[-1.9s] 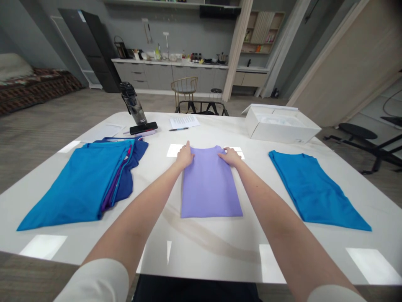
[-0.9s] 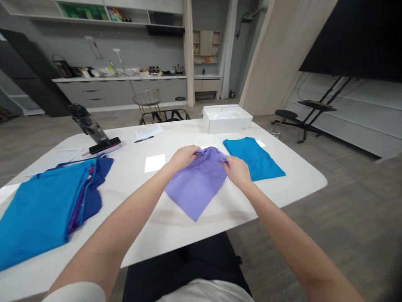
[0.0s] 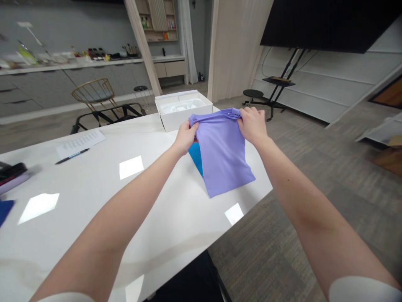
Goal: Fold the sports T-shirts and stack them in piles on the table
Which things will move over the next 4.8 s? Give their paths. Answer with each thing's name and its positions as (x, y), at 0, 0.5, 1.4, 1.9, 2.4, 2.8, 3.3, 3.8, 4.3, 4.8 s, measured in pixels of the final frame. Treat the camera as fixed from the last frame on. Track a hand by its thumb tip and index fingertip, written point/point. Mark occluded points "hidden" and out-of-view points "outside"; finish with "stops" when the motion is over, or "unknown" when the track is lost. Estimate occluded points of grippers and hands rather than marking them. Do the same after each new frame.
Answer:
lavender folded T-shirt: (222, 153) (210, 157) (209, 151) (209, 155) stops
blue T-shirt with white logos: outside outside outside outside outside outside outside outside (94, 196) (93, 196)
left hand: (199, 121)/(200, 122) (189, 141)/(187, 133) (216, 172)/(210, 158) (191, 189)/(194, 187) (75, 226)/(86, 219) outside outside (65, 210)/(60, 198) (133, 189)/(132, 184) (95, 193)/(94, 189)
right hand: (238, 116)/(237, 115) (209, 134)/(210, 125) (216, 160)/(216, 151) (205, 176)/(203, 171) (100, 211)/(102, 210) outside outside (95, 191)/(101, 193) (154, 154)/(156, 151) (115, 177)/(124, 172)

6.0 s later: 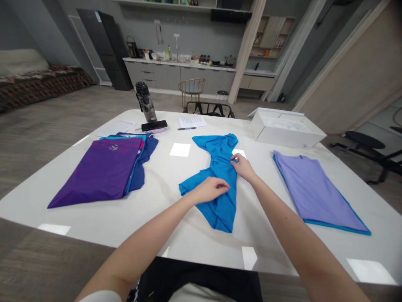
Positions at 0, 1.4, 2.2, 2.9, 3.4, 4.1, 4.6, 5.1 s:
blue T-shirt with white logos: (218, 174) (211, 176) (211, 176) (210, 172) (207, 172) (213, 186) (212, 184) (217, 190)
left hand: (226, 189)/(229, 188) (167, 172)/(167, 171) (196, 173)/(197, 175) (184, 183)/(182, 188) (195, 186)/(197, 184) (181, 173)/(178, 169) (186, 163)/(185, 166) (184, 169)/(182, 167)
right hand: (232, 162)/(230, 160) (265, 192)/(267, 195) (204, 180)/(201, 175) (243, 146)/(244, 147) (210, 167)/(208, 165) (216, 179)/(221, 181) (231, 157)/(230, 159) unknown

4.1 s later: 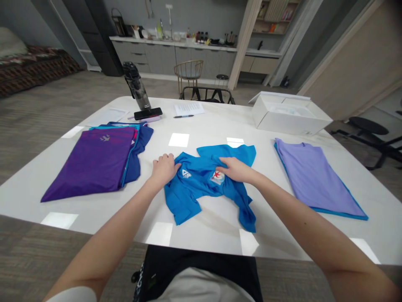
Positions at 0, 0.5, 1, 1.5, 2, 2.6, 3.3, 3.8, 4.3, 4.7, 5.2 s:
blue T-shirt with white logos: (212, 177) (211, 173) (215, 177) (212, 162) (213, 151) (217, 141) (216, 151) (218, 156) (219, 158) (215, 160) (215, 162)
left hand: (179, 163)/(175, 159) (183, 153)/(183, 156) (181, 159)/(179, 158) (192, 134)/(191, 133) (204, 128)/(200, 126) (217, 147)/(216, 142) (210, 167)/(213, 169) (200, 172)/(201, 177) (216, 168)/(218, 167) (193, 184)/(186, 188) (216, 188)/(217, 185)
right hand: (215, 169)/(220, 171) (231, 147)/(230, 148) unknown

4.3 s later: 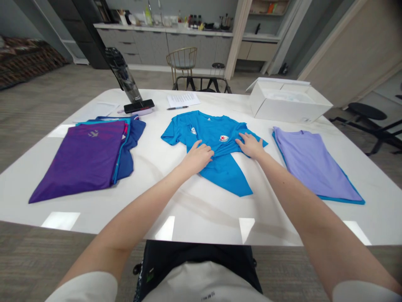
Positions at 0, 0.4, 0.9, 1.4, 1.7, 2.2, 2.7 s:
blue T-shirt with white logos: (215, 149) (211, 152) (210, 153) (204, 176) (206, 174) (215, 177) (215, 175)
left hand: (212, 159)/(213, 158) (188, 176)/(180, 181) (212, 179)/(213, 177) (196, 210)/(189, 216) (191, 207)/(184, 201) (197, 196)/(195, 179) (193, 163)/(190, 150)
right hand: (236, 138)/(239, 134) (239, 137)/(243, 131) (221, 161)/(224, 162) (218, 208)/(217, 207) (242, 204)/(241, 203) (242, 200)/(240, 193) (235, 165)/(236, 157)

